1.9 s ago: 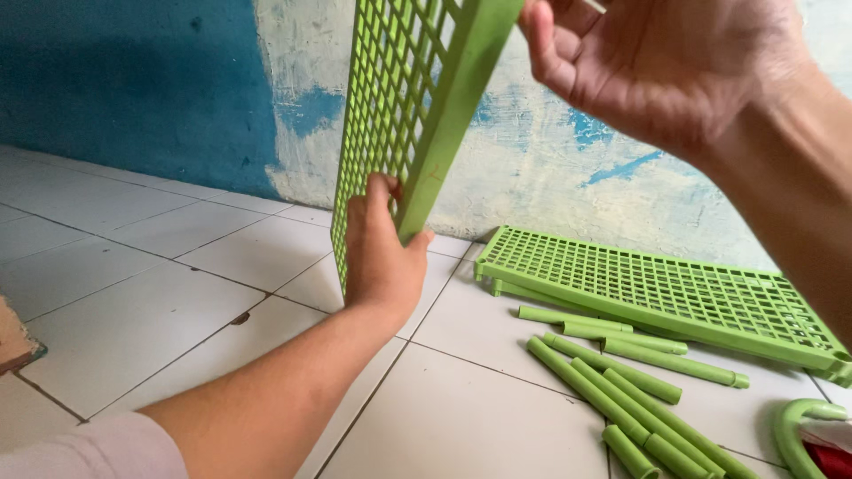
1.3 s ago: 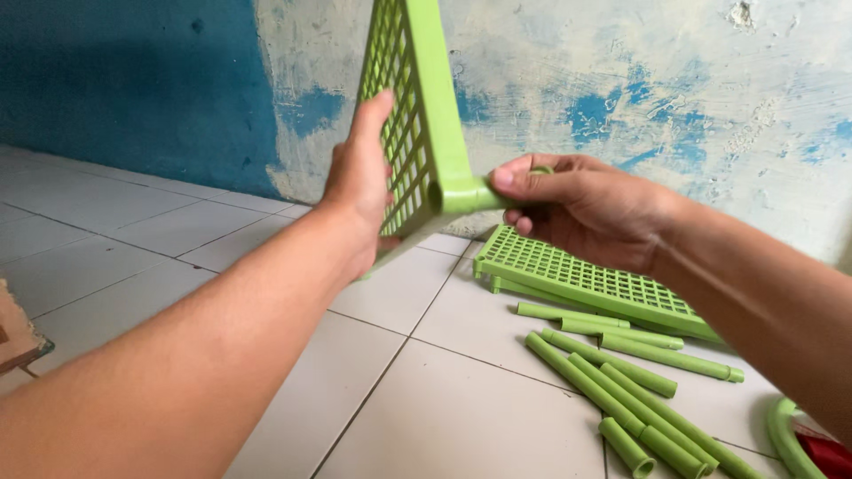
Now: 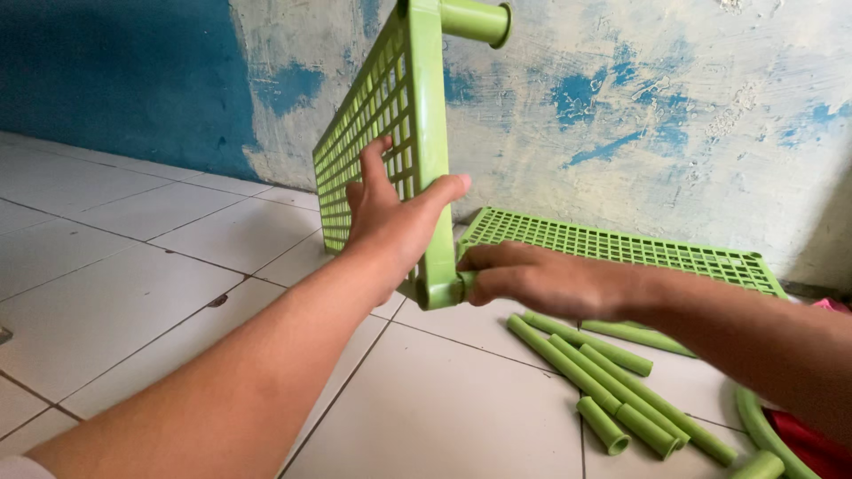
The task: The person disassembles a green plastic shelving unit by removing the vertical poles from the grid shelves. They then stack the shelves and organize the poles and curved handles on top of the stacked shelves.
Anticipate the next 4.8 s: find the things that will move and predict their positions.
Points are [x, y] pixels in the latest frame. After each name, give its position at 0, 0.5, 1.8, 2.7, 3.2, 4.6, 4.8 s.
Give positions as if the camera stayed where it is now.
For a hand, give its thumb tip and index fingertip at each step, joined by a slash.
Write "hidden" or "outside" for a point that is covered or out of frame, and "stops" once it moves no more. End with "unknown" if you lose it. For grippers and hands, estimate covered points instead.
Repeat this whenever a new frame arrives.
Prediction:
green plastic grid shelf: [386, 160] [385, 165] [387, 293] [393, 288] [420, 282] [549, 221] [558, 203]
short green flanged foot tube: [469, 283] [514, 276] hidden [591, 453] [591, 453] [591, 453] hidden
short green flanged foot tube: [475, 21] [475, 40] [506, 258] [515, 259] [521, 389] stops
left hand: [465, 187]/[381, 138] [448, 205]/[385, 151] [459, 297]/[410, 196] [417, 252]/[372, 164] [450, 237]/[391, 155] [448, 221]/[454, 230] [491, 194]/[495, 201]
right hand: [466, 293]/[455, 275] [508, 301]/[505, 275] [473, 306]/[480, 307] [510, 301]/[509, 295] [506, 386]/[478, 284] [765, 231]/[745, 242] [753, 243]/[748, 251]

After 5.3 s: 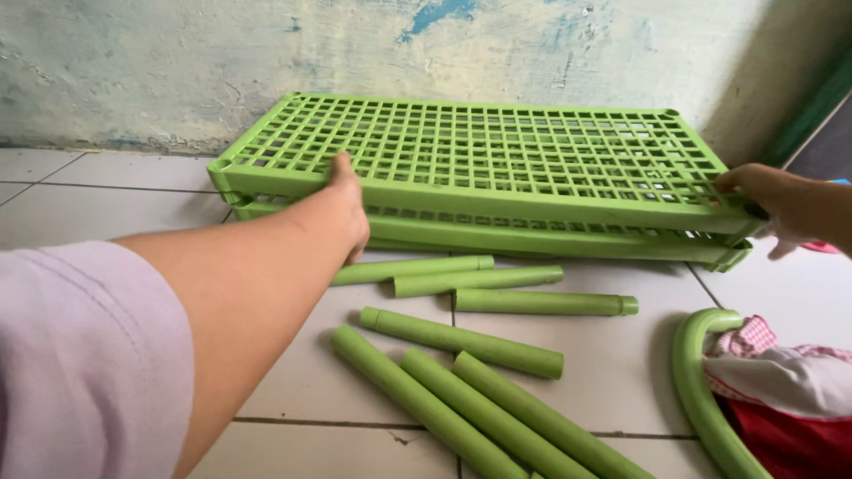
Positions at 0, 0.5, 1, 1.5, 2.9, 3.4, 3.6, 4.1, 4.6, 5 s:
green plastic grid shelf: [482, 153] [464, 185] [383, 283] [373, 295] [319, 354] [339, 382] [321, 396] [310, 343] [314, 315] [267, 345]
green plastic grid shelf: [482, 232] [482, 232] [374, 462] [360, 461] outside outside outside outside [339, 421] [296, 447]
green plastic grid shelf: [473, 247] [473, 247] [378, 475] outside outside outside outside outside [344, 446] [300, 476]
green plastic pole: [477, 281] [477, 281] [477, 281] [477, 281] [477, 281] [477, 281] [477, 281] [477, 281] outside outside
green plastic pole: [546, 303] [546, 303] [546, 303] [546, 303] [546, 303] [546, 303] [546, 303] [546, 303] [524, 434] outside
left hand: [346, 154]/[336, 215] [317, 190]/[320, 232] [139, 363]/[186, 385] outside outside outside outside outside outside outside
right hand: [719, 184]/[723, 203] [703, 217]/[690, 236] [697, 292]/[680, 300] [704, 353]/[706, 386] [689, 356]/[690, 365] [702, 400]/[699, 421] [708, 406]/[704, 433] [678, 337]/[658, 340] outside/[524, 410] outside/[502, 466]

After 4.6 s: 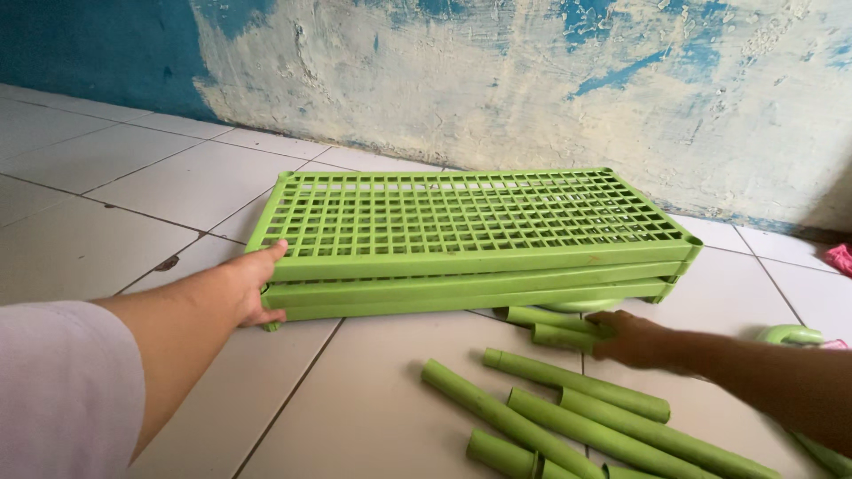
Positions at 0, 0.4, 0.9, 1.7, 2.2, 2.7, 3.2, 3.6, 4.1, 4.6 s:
green plastic grid shelf: [466, 217] [457, 211] [458, 210] [457, 177] [449, 197] stops
green plastic grid shelf: [473, 283] [461, 274] [487, 269] [463, 225] [449, 259] stops
green plastic grid shelf: [473, 301] [462, 291] [487, 285] [467, 243] [449, 275] stops
green curved handle: [579, 305] [579, 305] [579, 305] [566, 287] [533, 360] [579, 355] [450, 143] [247, 130] [296, 176] [295, 217]
green curved handle: [785, 338] [785, 338] [785, 338] [785, 338] [785, 338] [798, 356] [722, 158] [492, 117] [360, 165] [348, 208]
green plastic pole: hidden hidden hidden [457, 280] [362, 436] stops
green plastic pole: [559, 321] [570, 349] [568, 391] stops
green plastic pole: [586, 342] [601, 393] [604, 422] stops
left hand: [286, 241]/[273, 264] [366, 282]/[305, 262] [454, 214]/[424, 260] [438, 179]/[451, 221] [515, 298]/[492, 310] [529, 386]/[515, 353] [439, 159]/[432, 186] [267, 155]/[289, 164] [332, 202]/[288, 181] [343, 246]/[285, 220]
right hand: [593, 355]/[591, 318] [582, 377]/[575, 337] [584, 314]/[576, 288] [484, 307]/[480, 284] [571, 334]/[556, 332] [813, 374]/[804, 347] [697, 171]/[689, 187] [482, 146]/[480, 126] [357, 195]/[377, 178] [383, 255]/[390, 250]

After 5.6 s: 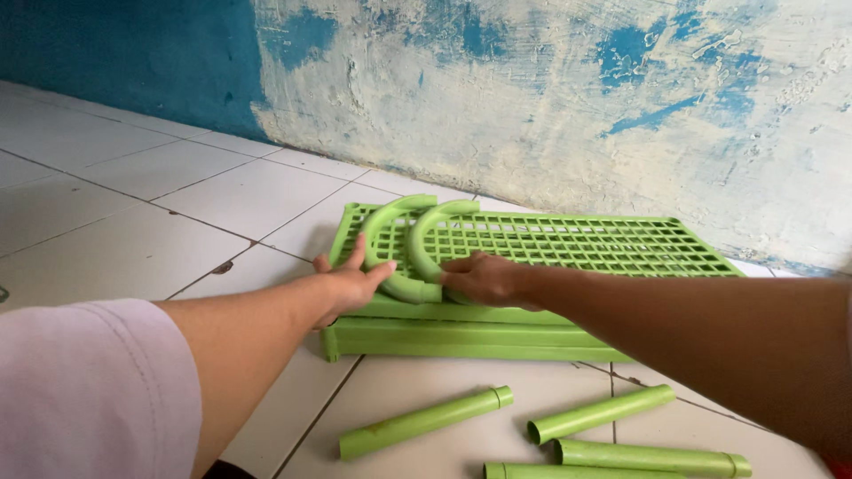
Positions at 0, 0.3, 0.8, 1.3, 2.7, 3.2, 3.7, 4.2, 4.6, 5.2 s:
green plastic pole: [426, 422] [426, 422] [439, 405] [470, 372] [477, 253] [504, 270] [498, 267] stops
green plastic pole: [602, 412] [602, 412] [577, 406] [591, 293] [508, 272] [538, 273] [520, 272] stops
green plastic pole: [652, 459] [652, 459] [652, 459] [652, 459] [652, 459] [652, 459] [652, 459] [610, 454] [630, 394] [614, 422]
left hand: [395, 264]/[354, 234] [399, 262]/[359, 231] [428, 426]/[421, 370] [457, 390]/[461, 362] [479, 254]/[479, 256] [522, 325]/[493, 260] [516, 322]/[496, 259] [515, 327]/[499, 262] [529, 321]/[497, 256] [533, 328]/[499, 256]
right hand: [438, 277]/[439, 271] [444, 272]/[443, 273] [594, 416]/[565, 392] [590, 288]/[592, 275] [516, 235]/[504, 240] [533, 281]/[532, 274] [567, 262]/[552, 274] [633, 470]/[619, 454] [654, 431]/[631, 403] [606, 366]/[585, 362]

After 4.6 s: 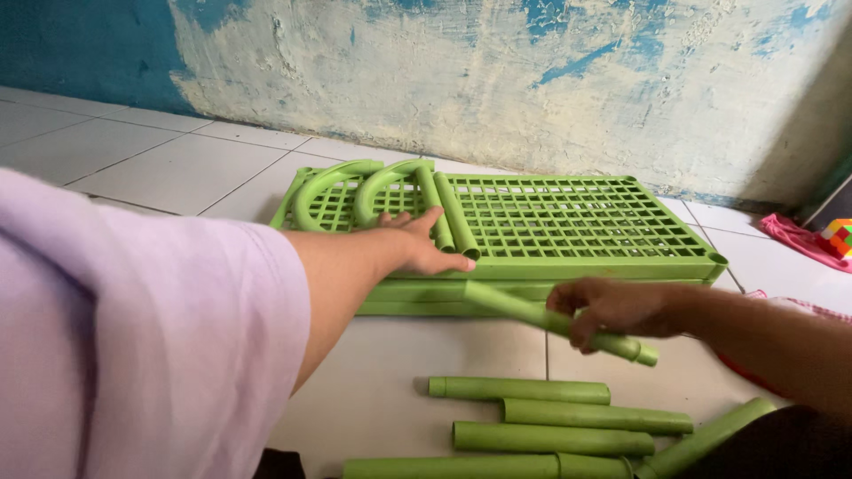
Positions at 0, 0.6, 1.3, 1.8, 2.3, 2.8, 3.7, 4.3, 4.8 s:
green plastic pole: [560, 323] [546, 348] [562, 214] [464, 218] stops
green plastic pole: [519, 390] [519, 390] [519, 390] [519, 390] [519, 390] [513, 310] [489, 218] stops
green plastic pole: [596, 416] [596, 416] [596, 416] [596, 416] [596, 416] [592, 366] [522, 207] [507, 229] [516, 226]
left hand: [465, 266]/[434, 210] [468, 272]/[435, 209] [461, 261]/[444, 214] [461, 265]/[443, 218] [456, 262]/[443, 215] [459, 263]/[444, 215] [457, 264]/[442, 219] [460, 262]/[447, 212] [480, 442]/[473, 403]
right hand: [577, 349]/[559, 329] [537, 300]/[521, 300] [566, 226]/[559, 231] [468, 223]/[480, 211] [550, 373]/[537, 362] [581, 381]/[561, 355] [519, 215]/[526, 224] [511, 236]/[513, 222] [590, 450]/[576, 425]

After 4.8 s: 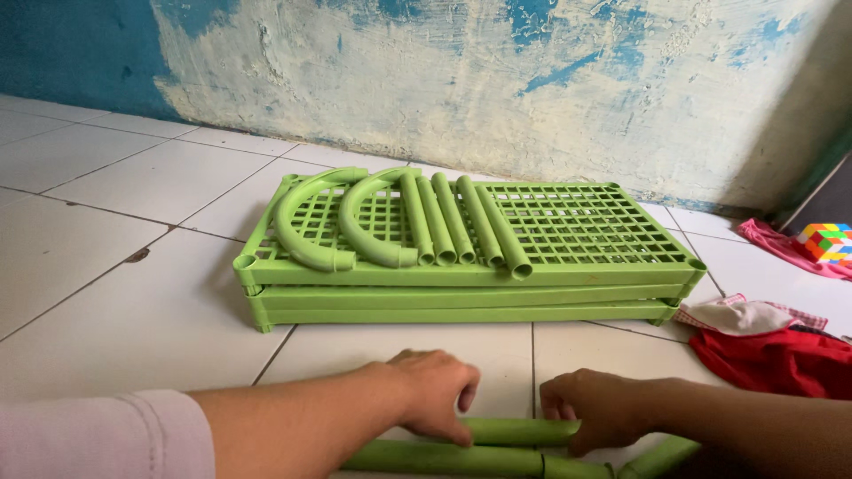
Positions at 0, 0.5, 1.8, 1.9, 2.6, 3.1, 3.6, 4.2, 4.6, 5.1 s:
green plastic pole: [502, 232] [502, 232] [502, 232] [502, 232] [502, 232] [502, 232] [480, 215] stops
green plastic pole: [532, 432] [563, 191] [507, 229] [507, 229] [507, 229] [507, 229] [491, 207] [493, 215] stops
green plastic pole: [442, 459] [441, 461] [528, 229] [525, 228] [525, 233] [525, 233] [507, 208] [515, 221] stops
green plastic pole: [659, 458] [659, 458] [659, 458] [659, 458] [658, 433] [562, 238] [515, 202] [540, 231] [536, 239] [509, 209]
left hand: [465, 447]/[458, 407] outside/[441, 452] [508, 276]/[516, 235] [508, 276]/[517, 233] [540, 422]/[537, 396] [471, 257]/[447, 209] [468, 264]/[454, 215] [482, 269]/[450, 214] [484, 277]/[462, 215] [489, 277]/[461, 217]
right hand: [576, 452]/[562, 427] [568, 214]/[567, 210] [527, 229]/[533, 215] [531, 227]/[538, 216] [647, 457]/[620, 427] [536, 190]/[550, 189] [496, 243]/[494, 213] [545, 236]/[534, 216] [525, 220]/[519, 202] [467, 216]/[466, 210]

